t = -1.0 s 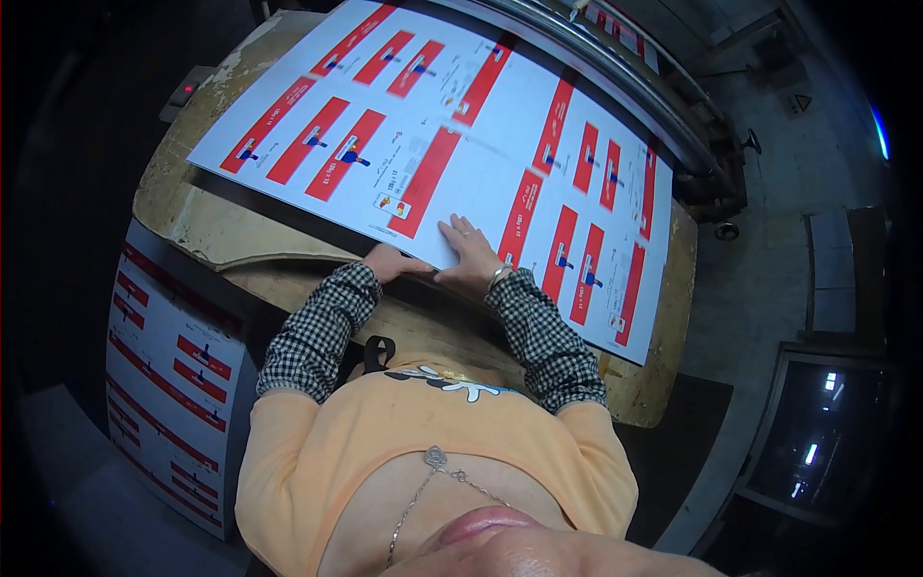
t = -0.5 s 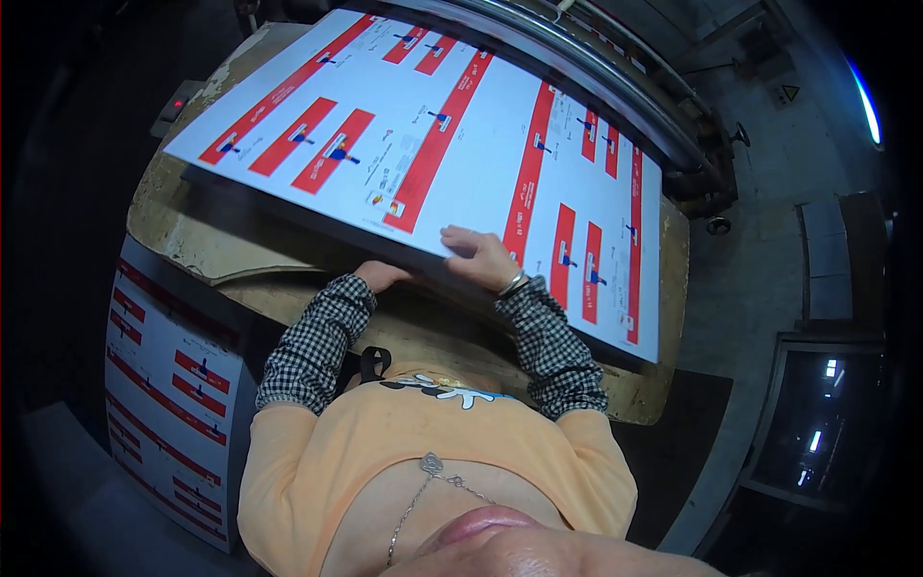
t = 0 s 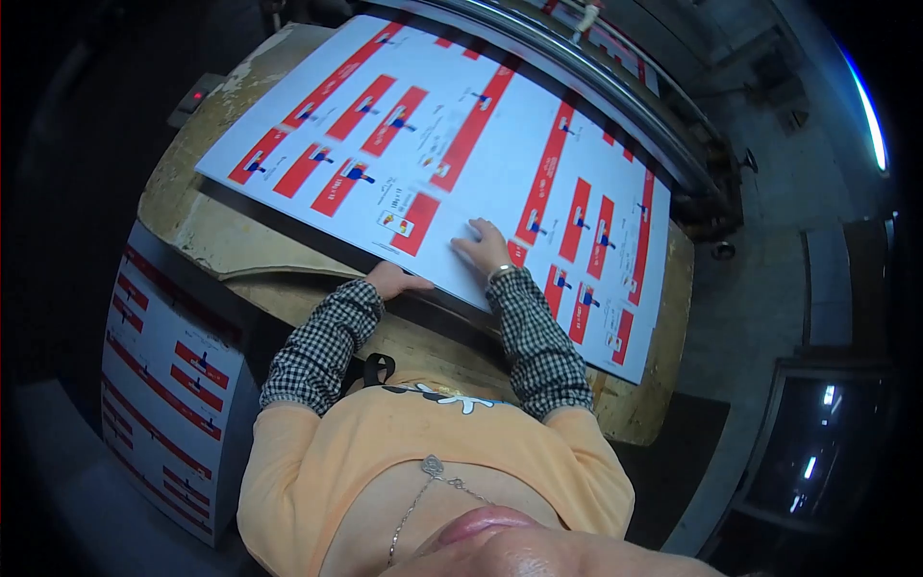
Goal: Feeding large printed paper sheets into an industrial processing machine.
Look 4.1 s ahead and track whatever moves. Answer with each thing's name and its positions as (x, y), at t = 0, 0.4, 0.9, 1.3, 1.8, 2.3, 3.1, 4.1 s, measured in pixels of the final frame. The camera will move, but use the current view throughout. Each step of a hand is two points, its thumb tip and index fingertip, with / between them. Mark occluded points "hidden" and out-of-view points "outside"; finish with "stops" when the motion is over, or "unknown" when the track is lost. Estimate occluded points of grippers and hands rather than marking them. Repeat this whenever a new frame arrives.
red and white printed sheet: (508, 137) (520, 79) hidden hidden hidden hidden hidden hidden
red and white printed sheet: (450, 242) (478, 179) (500, 163) (519, 116) hidden hidden hidden hidden
red and white printed sheet: hidden hidden hidden (477, 219) (501, 169) (505, 167) (531, 84) hidden
red and white printed sheet: hidden hidden hidden hidden hidden hidden (489, 170) (518, 91)
left hand: (429, 286)/(424, 269) (424, 285)/(419, 267) (424, 285)/(420, 273) (421, 287)/(421, 263) (417, 283)/(417, 265) (412, 274)/(409, 272) (410, 278)/(401, 275) (399, 263)/(400, 251)
right hand: (452, 243)/(473, 220) (447, 278)/(448, 248) (446, 278)/(446, 261) (430, 291)/(435, 240) (435, 285)/(438, 244) (445, 281)/(444, 262) (441, 269)/(441, 250) (407, 279)/(414, 261)

